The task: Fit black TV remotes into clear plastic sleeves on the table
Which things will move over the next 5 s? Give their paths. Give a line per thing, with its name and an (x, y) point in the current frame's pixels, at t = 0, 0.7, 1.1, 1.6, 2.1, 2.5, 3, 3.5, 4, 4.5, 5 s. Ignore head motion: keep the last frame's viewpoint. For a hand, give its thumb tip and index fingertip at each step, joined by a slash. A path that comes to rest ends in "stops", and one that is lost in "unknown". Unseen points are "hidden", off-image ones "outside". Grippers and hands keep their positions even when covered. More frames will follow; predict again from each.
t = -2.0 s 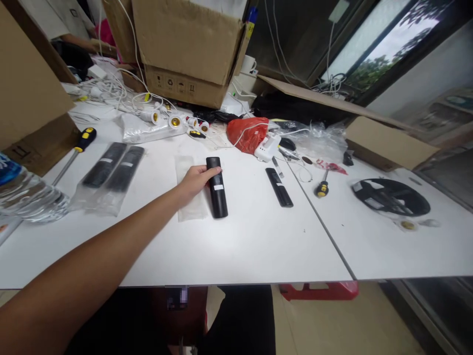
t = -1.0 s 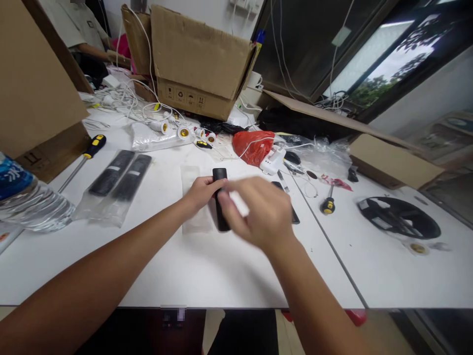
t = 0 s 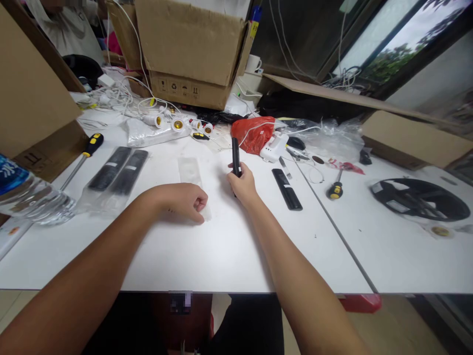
black TV remote: (236, 166) (244, 178) (243, 201) (245, 202) (243, 198) (239, 197) (234, 186) (228, 185) (225, 182) (221, 175) (219, 174)
clear plastic sleeve: (193, 182) (191, 172) (187, 170) (190, 172) (195, 169) (196, 172) (204, 169) (196, 170) (197, 169) (192, 163) (193, 164)
left hand: (199, 220)/(195, 214) (221, 186)/(219, 189) (216, 181)/(215, 183) (213, 186)/(218, 185) (214, 184)/(219, 183) (215, 186)/(221, 184) (210, 158)/(205, 167) (213, 167)/(210, 166) (210, 160)/(207, 162) (207, 164)/(202, 150) (209, 163)/(207, 153)
right hand: (229, 176)/(229, 168) (234, 173)/(233, 180) (233, 199)/(228, 199) (235, 199)/(224, 182) (233, 195)/(229, 183) (225, 189)/(230, 182) (225, 182)/(237, 176) (228, 185)/(230, 176) (231, 187)/(226, 177) (236, 180)/(225, 171) (234, 183)/(224, 171)

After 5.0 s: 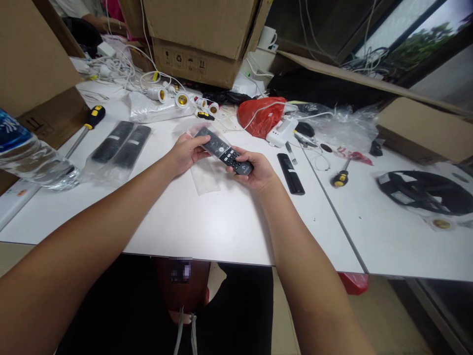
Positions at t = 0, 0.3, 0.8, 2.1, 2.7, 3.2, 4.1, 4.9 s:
black TV remote: (224, 152) (221, 153) (221, 147) (218, 146) (215, 143) (215, 144) (217, 144) (220, 146)
clear plastic sleeve: (198, 135) (197, 137) (195, 135) (197, 137) (198, 137) (201, 137) (205, 137) (210, 141)
left hand: (213, 139)/(212, 129) (207, 131)/(208, 125) (205, 133)/(204, 123) (202, 129)/(204, 129) (206, 128)/(205, 132) (209, 129)/(208, 133) (207, 127)/(209, 134) (204, 126)/(206, 134)
right hand: (238, 161)/(229, 149) (235, 162)/(226, 151) (244, 153)/(230, 145) (236, 152)/(234, 148) (236, 137)/(235, 147) (234, 138)/(233, 146) (244, 135)/(239, 149) (251, 143)/(245, 153)

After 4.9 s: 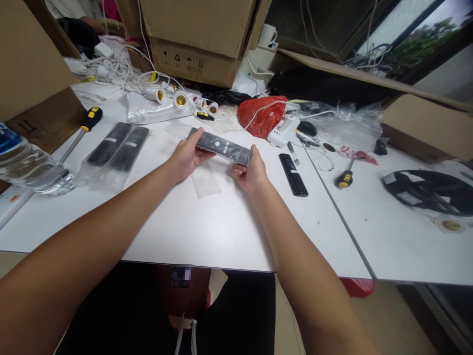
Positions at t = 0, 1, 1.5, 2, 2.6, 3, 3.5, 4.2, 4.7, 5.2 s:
black TV remote: (220, 147) (211, 135) (207, 139) (203, 137) (200, 139) (196, 138) (192, 138) (187, 131) (188, 130) (206, 143)
clear plastic sleeve: (209, 142) (203, 134) (202, 137) (201, 137) (203, 140) (204, 139) (203, 143) (197, 138) (197, 139) (209, 151)
left hand: (203, 126)/(205, 134) (190, 119)/(194, 125) (192, 118)/(198, 127) (191, 120)/(195, 128) (190, 122)/(200, 129) (188, 122)/(200, 127) (189, 130)/(190, 129) (184, 120)/(187, 118) (187, 121)/(193, 117) (206, 129)/(212, 131)
right hand: (252, 143)/(246, 154) (242, 141)/(244, 140) (238, 148)/(242, 146) (237, 146)/(236, 147) (226, 146)/(229, 149) (229, 144)/(235, 147) (227, 152)/(232, 154) (219, 160)/(217, 160) (232, 164)/(225, 161) (210, 172)/(215, 179)

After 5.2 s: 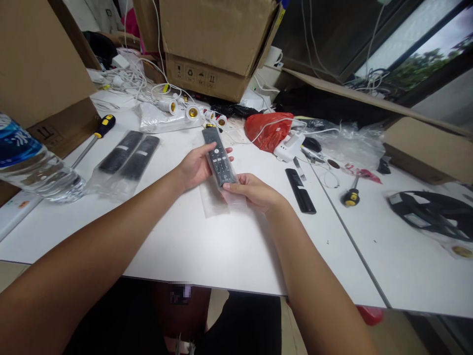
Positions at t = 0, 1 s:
black TV remote: (219, 158) (179, 143)
clear plastic sleeve: (221, 166) (173, 154)
left hand: (219, 144)/(224, 146) (195, 135)/(195, 140)
right hand: (222, 187)/(226, 194) (225, 182)/(217, 186)

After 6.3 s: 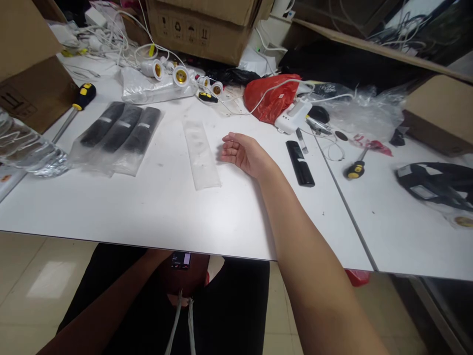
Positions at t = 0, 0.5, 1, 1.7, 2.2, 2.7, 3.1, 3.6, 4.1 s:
black TV remote: (300, 164) (300, 164) (300, 164) (300, 164) (300, 164) (299, 160) (267, 150) (266, 125) (263, 122)
clear plastic sleeve: (201, 154) (201, 154) (201, 154) (201, 154) (201, 154) (201, 154) (201, 154) (200, 158) (208, 146)
right hand: (227, 133)/(229, 139) (228, 133)/(228, 139) (228, 133)/(228, 139) (227, 134)/(230, 139) (249, 132)/(250, 130) (289, 155)/(299, 149) (255, 144)/(270, 145) (259, 125)/(263, 124) (256, 134)/(261, 135)

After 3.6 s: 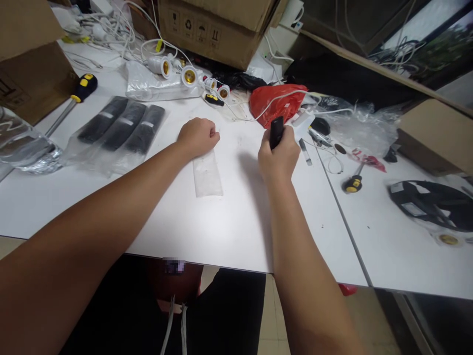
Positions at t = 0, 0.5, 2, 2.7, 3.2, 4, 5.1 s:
black TV remote: (276, 136) (271, 132) (258, 176) (257, 174) (256, 170) (250, 160) (247, 157)
clear plastic sleeve: (206, 165) (216, 153) (198, 132) (206, 127) (207, 127) (221, 121) (224, 113)
left hand: (215, 136)/(210, 141) (208, 133)/(209, 135) (227, 151)/(232, 154) (226, 150)/(235, 151) (229, 152)/(238, 151) (221, 124)/(213, 129) (233, 116)/(230, 114)
right hand: (267, 135)/(270, 134) (262, 143)/(266, 144) (247, 164)/(242, 165) (247, 163)/(242, 153) (245, 158)/(242, 148) (246, 145)/(252, 145) (239, 152)/(240, 147)

